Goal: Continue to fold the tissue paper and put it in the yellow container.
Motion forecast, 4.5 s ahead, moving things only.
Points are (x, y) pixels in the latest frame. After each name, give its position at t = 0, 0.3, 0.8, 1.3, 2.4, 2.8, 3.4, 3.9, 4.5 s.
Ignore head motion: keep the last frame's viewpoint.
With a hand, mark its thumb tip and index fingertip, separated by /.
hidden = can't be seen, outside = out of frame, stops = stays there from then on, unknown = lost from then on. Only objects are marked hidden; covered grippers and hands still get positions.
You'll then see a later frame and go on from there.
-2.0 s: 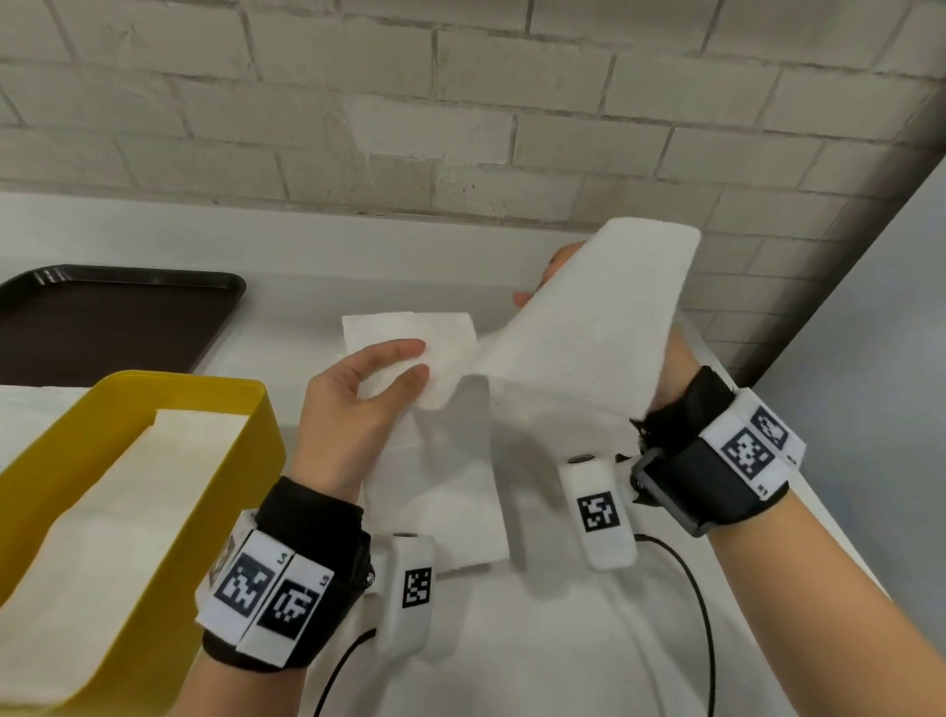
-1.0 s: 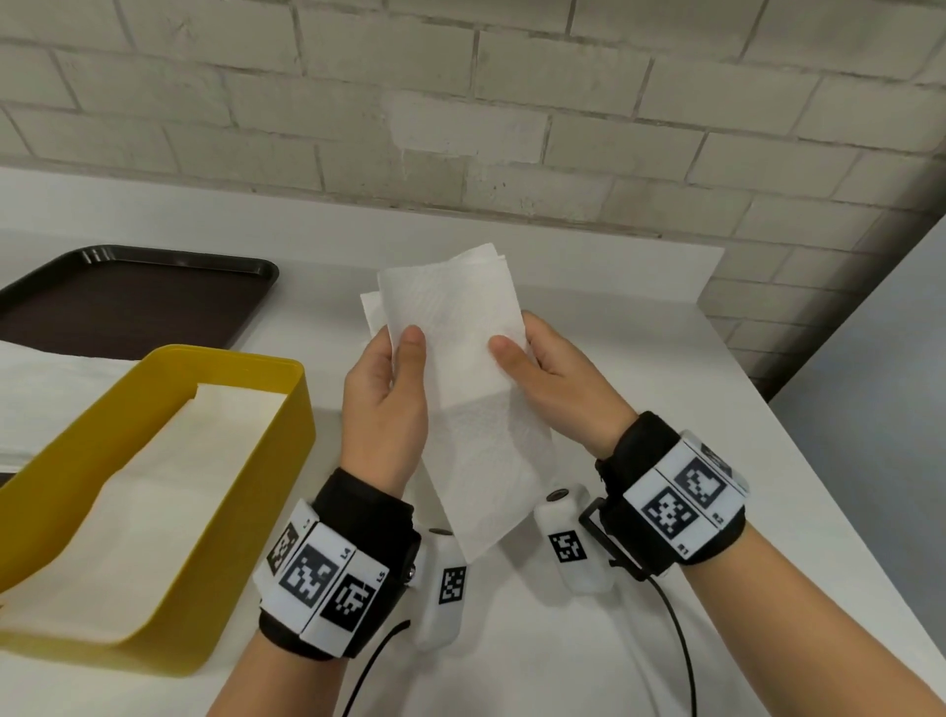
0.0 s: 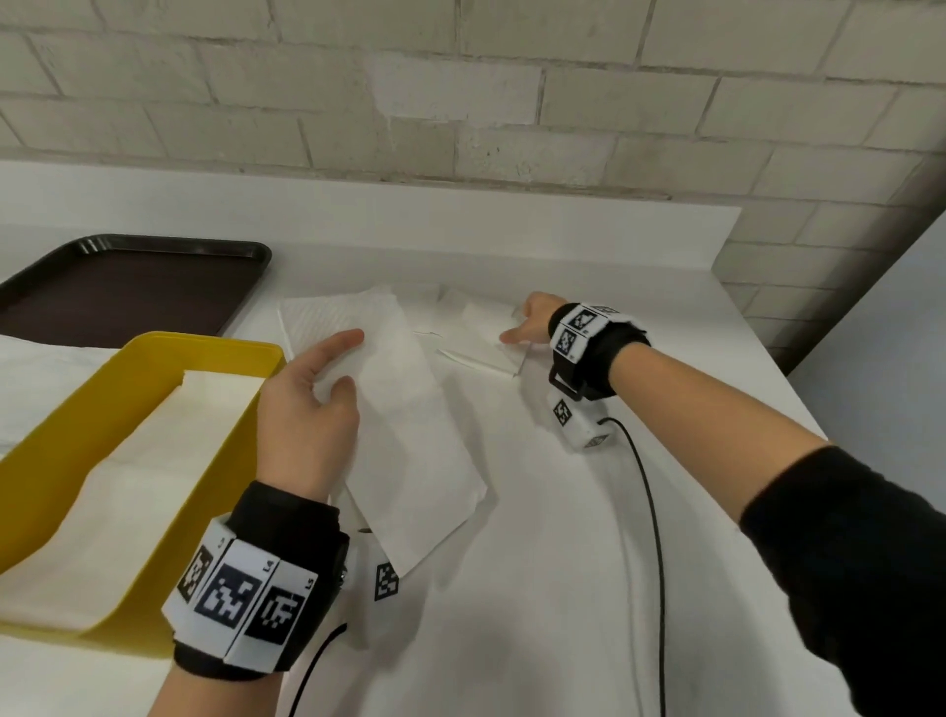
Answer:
stack of folded white tissues: (396, 421) (394, 426) (396, 422) (460, 409) (445, 431) (441, 425) (396, 292) (481, 419) (401, 397)
white tissue sheet: (479, 334) (475, 338) (475, 325) (507, 288) (452, 311) (444, 311) (489, 351) (485, 396) hidden
left hand: (340, 375)/(359, 323) (344, 376)/(357, 326) (346, 374)/(361, 325) (447, 300)/(451, 285) (411, 314)/(435, 350) (411, 316)/(437, 324) (422, 322)/(467, 289) (475, 362)/(489, 346) (372, 358)/(314, 286)
right hand: (501, 335)/(524, 316) (500, 354)/(515, 333) (499, 285)/(492, 283) (543, 247)/(546, 251) (443, 394)/(437, 276) (500, 319)/(476, 294) (469, 272)/(465, 264) (462, 322)/(473, 322) (417, 292)/(417, 282)

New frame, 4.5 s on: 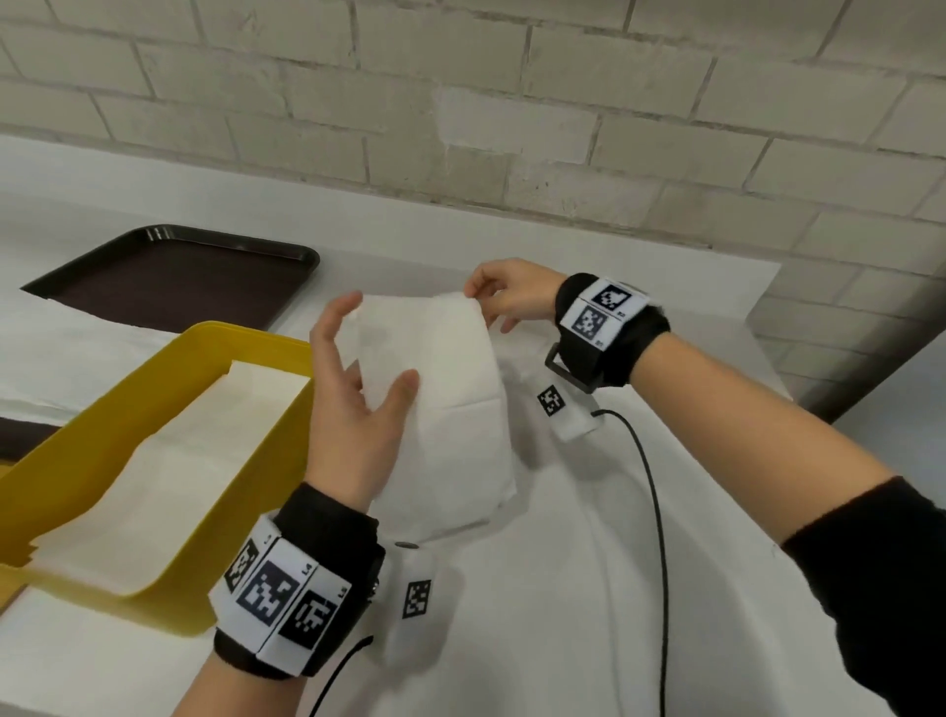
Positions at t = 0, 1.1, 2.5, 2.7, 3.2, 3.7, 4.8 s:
stack of folded white tissues: (440, 411) (380, 397) (465, 392) (465, 380) (500, 388) (437, 419) (411, 427)
white tissue sheet: hidden (437, 260) (595, 301) (573, 348) (502, 384) hidden hidden
white tissue sheet: hidden hidden hidden hidden hidden (505, 339) (469, 293)
left hand: (416, 371)/(375, 297) (355, 350)/(364, 331) (449, 349)/(474, 323) (440, 327)/(483, 308) (461, 332)/(497, 333) (414, 388)/(391, 309) (391, 364)/(396, 350)
right hand: (460, 312)/(460, 302) (459, 260)/(459, 263) (651, 242)/(649, 228) (627, 263)/(623, 252) (538, 315)/(538, 323) (460, 392)/(466, 394) (504, 299)/(512, 299)

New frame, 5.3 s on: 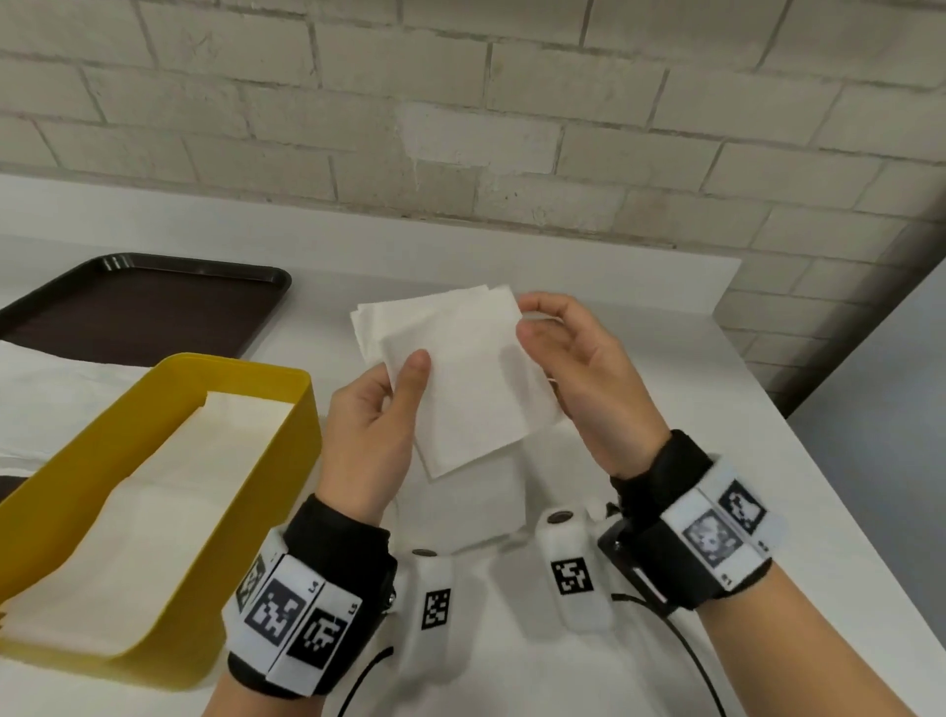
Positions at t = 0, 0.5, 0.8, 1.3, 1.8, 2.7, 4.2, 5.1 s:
stack of folded white tissues: (461, 495) (456, 506) (455, 515) (451, 498) (422, 378) (495, 425) (429, 425) (407, 524)
white tissue sheet: (470, 381) (458, 403) (463, 414) (440, 385) (532, 349) (499, 403) hidden hidden
left hand: (420, 351)/(449, 370) (413, 353)/(437, 395) (417, 363)/(444, 400) (381, 350)/(418, 379) (408, 343)/(414, 315) (482, 378)/(493, 400) (403, 436)/(375, 378) (380, 540)/(381, 474)
right hand: (513, 327)/(512, 304) (494, 326)/(477, 305) (494, 324)/(483, 325) (489, 399)/(494, 409) (566, 302)/(550, 308) (538, 300)/(531, 303) (489, 410)/(488, 401) (442, 501)/(436, 491)

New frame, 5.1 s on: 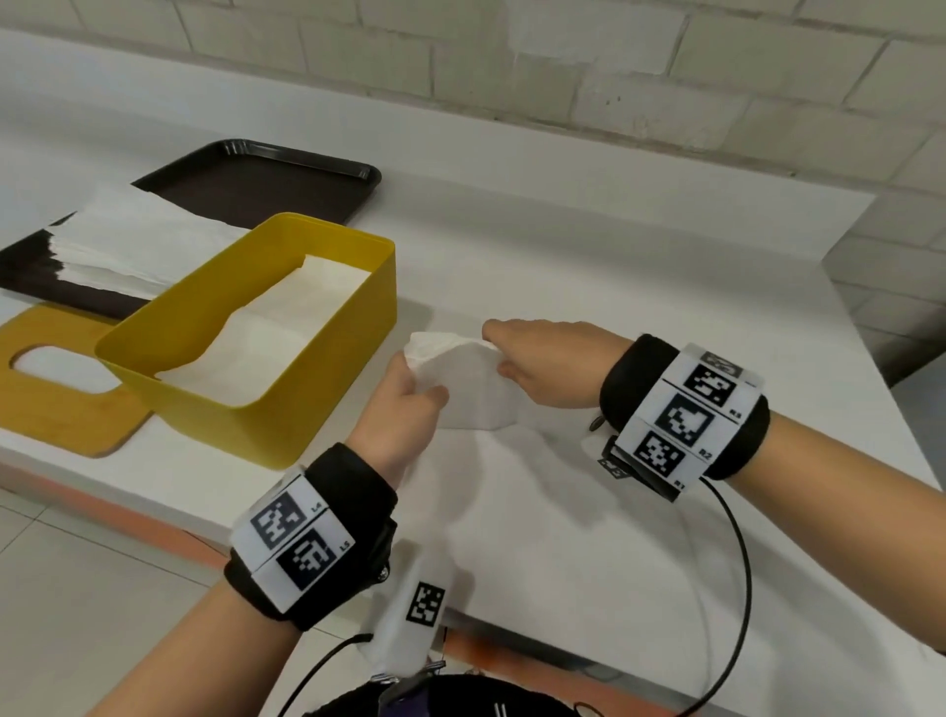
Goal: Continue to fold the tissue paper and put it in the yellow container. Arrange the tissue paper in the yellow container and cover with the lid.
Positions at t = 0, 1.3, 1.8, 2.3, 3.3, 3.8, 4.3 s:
stack of folded white tissues: (466, 381) (473, 369) (480, 386) (491, 326) (284, 296) (318, 328) (399, 346)
yellow plastic container: (259, 337) (259, 337) (259, 337) (259, 337) (259, 337) (259, 337) (361, 334)
left hand: (441, 390)/(448, 338) (433, 366)/(431, 323) (445, 369)/(442, 334) (481, 323)/(451, 263) (199, 310)/(228, 282) (286, 358)/(288, 353) (320, 404)/(353, 355)
right hand: (500, 363)/(495, 358) (523, 354)/(490, 326) (531, 370)/(504, 352) (517, 284)/(508, 265) (351, 229)/(328, 227) (364, 283)/(351, 282) (432, 346)/(505, 361)

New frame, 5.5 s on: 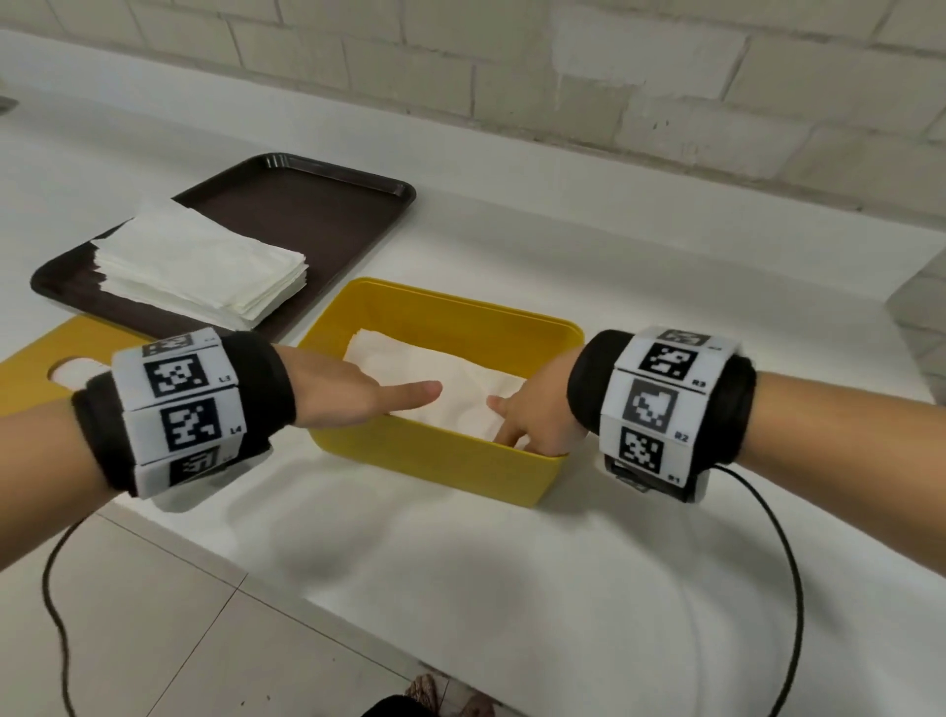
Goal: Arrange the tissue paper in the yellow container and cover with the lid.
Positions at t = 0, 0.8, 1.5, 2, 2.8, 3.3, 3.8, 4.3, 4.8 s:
stack of folded white tissues: (446, 390) (448, 367) stops
yellow plastic container: (443, 392) (418, 361) stops
thick bundle of white tissues: (200, 259) (200, 259) (200, 259) (203, 255) (190, 249) (132, 196) (221, 284) (359, 457) (375, 457)
left hand: (453, 387)/(393, 410) (436, 380)/(409, 382) (105, 188)/(123, 195) (152, 245)/(126, 246) (156, 254)/(133, 214) (97, 192)/(95, 191) (118, 288)/(153, 245) (279, 449)/(293, 427) (275, 436)/(305, 395)
right hand: (510, 453)/(480, 448) (487, 427)/(445, 409) (158, 263)/(175, 254) (234, 275)/(260, 288) (222, 253)/(241, 219) (172, 180)/(148, 150) (262, 298)/(304, 230) (422, 498)/(414, 480) (437, 491)/(450, 467)

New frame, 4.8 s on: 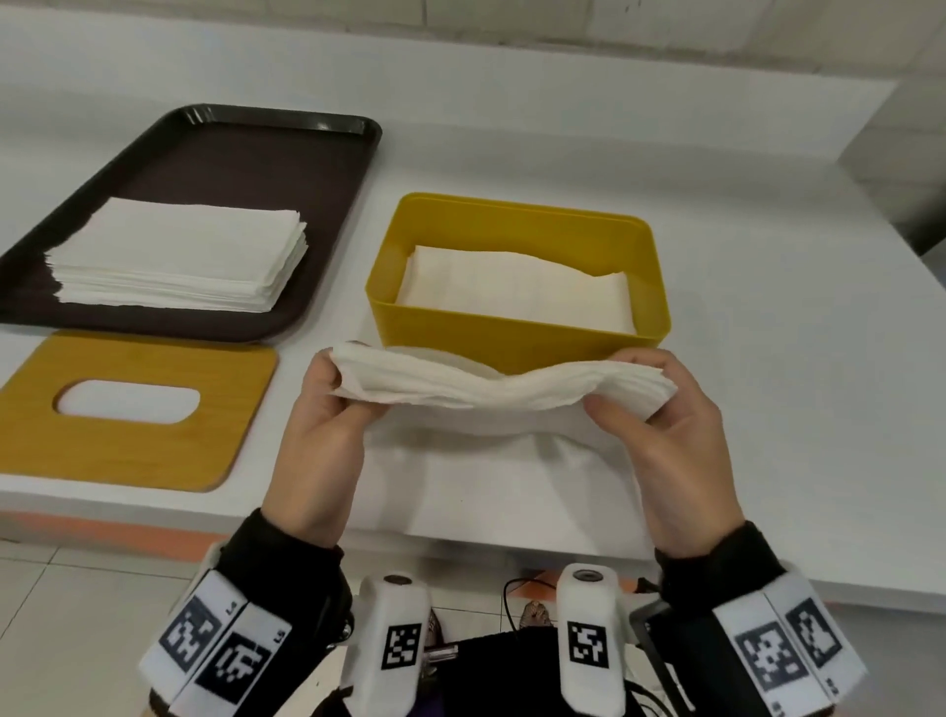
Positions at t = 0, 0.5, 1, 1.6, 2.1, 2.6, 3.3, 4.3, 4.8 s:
thick bundle of white tissues: (500, 390) (492, 383) (417, 390) (406, 387) (432, 379) (436, 393) (466, 390) (499, 385) (506, 385)
left hand: (393, 396)/(395, 350) (390, 402)/(397, 343) (418, 405)/(399, 358) (391, 371)/(352, 337) (411, 397)/(402, 356) (405, 401)/(408, 384) (415, 393)/(419, 374) (393, 389)/(409, 337) (421, 391)/(424, 326)
right hand: (577, 403)/(602, 372) (574, 406)/(565, 367) (451, 391)/(440, 375) (420, 366)/(421, 344) (485, 382)/(461, 356) (457, 401)/(435, 367) (503, 396)/(516, 379) (594, 396)/(616, 367) (577, 409)/(586, 359)

